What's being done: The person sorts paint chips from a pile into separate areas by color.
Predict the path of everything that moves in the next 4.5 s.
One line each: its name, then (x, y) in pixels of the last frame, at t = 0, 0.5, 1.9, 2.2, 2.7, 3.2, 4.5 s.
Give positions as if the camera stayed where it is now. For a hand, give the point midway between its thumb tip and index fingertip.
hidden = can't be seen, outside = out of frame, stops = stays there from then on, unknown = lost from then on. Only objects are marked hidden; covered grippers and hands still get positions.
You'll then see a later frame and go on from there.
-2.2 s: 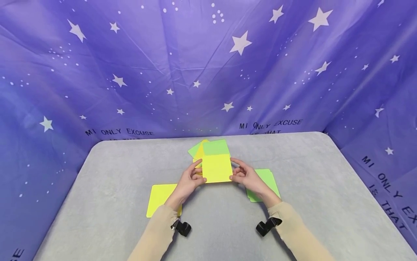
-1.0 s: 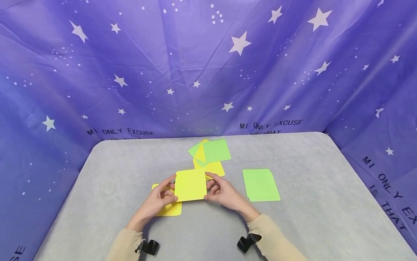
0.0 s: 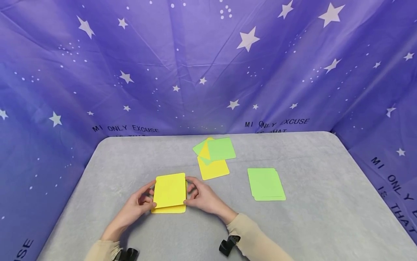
green square paint chip: (222, 149) (222, 149) (222, 149) (222, 149) (222, 149) (222, 152) (236, 163)
left hand: (158, 194) (152, 195) (200, 170) (207, 161) (214, 154) (213, 155) (226, 165)
right hand: (187, 191) (193, 187) (233, 166) (236, 161) (237, 151) (237, 152) (249, 165)

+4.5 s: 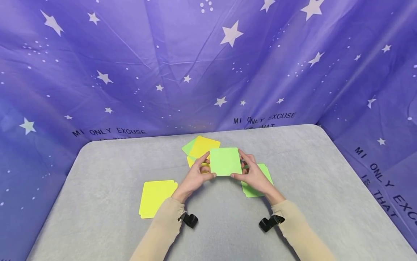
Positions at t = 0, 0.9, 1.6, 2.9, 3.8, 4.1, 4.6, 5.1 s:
green square paint chip: (225, 162) (250, 167) (256, 180) stops
yellow square paint chip: (205, 148) (205, 148) (205, 148) (205, 148) (205, 148) (211, 148) (213, 152) (214, 155)
left hand: (215, 163) (239, 170) (242, 179) (207, 164) (194, 150) (198, 152) (200, 156) (199, 158)
right hand: (238, 163) (264, 169) (277, 179) (240, 166) (222, 157) (221, 155) (223, 155) (225, 155)

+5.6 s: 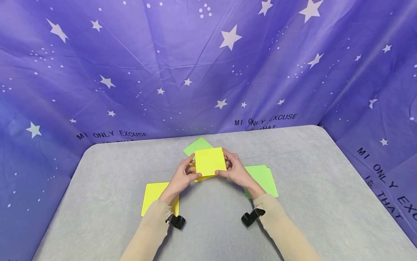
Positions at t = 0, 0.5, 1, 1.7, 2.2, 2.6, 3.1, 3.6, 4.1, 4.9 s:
yellow square paint chip: (210, 162) (202, 164) (191, 166) (176, 175) (167, 183) (161, 186) (166, 191) stops
left hand: (200, 164) (193, 169) (182, 170) (166, 181) (158, 188) (153, 192) (152, 191) (167, 181) (183, 174) (199, 165)
right hand: (222, 161) (215, 164) (205, 166) (188, 175) (182, 183) (178, 186) (185, 182) (196, 175) (206, 167) (214, 153)

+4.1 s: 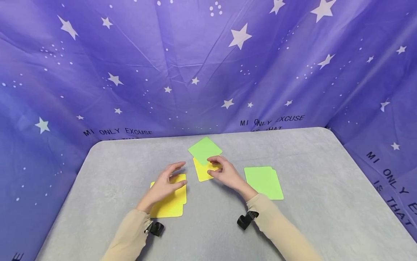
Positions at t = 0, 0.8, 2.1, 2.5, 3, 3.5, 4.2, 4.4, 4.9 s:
green square paint chip: (205, 150) (205, 150) (213, 154) (218, 159) (220, 163) (223, 162) (237, 164) (241, 165) (253, 169)
left hand: (188, 173) (204, 165) (204, 161) (207, 162) (211, 166) (214, 165) (227, 165) (232, 165) (243, 168)
right hand: (211, 167) (220, 153) (229, 154) (232, 160) (234, 164) (237, 163) (252, 165) (257, 166) (268, 169)

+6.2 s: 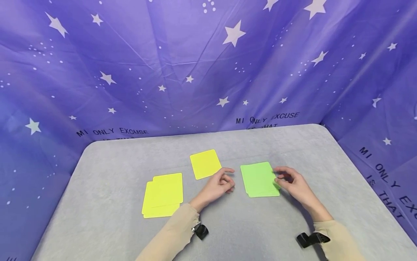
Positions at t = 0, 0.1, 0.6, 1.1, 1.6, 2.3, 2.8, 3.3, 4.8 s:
yellow square paint chip: (206, 164) (206, 164) (206, 164) (206, 164) (206, 164) (204, 163) (208, 165) (209, 168) (185, 179)
left hand: (237, 179) (235, 178) (222, 175) (210, 171) (197, 168) (197, 167) (198, 168) (198, 169) (177, 178)
right hand: (278, 175) (277, 173) (260, 170) (242, 166) (230, 164) (225, 162) (229, 163) (227, 165) (203, 176)

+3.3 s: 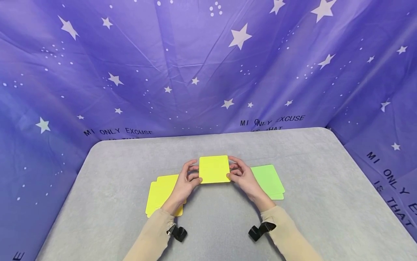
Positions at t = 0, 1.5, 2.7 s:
yellow square paint chip: (214, 170) (192, 178) (169, 190)
left hand: (202, 171) (181, 178) (157, 189)
right hand: (231, 167) (207, 177) (184, 188)

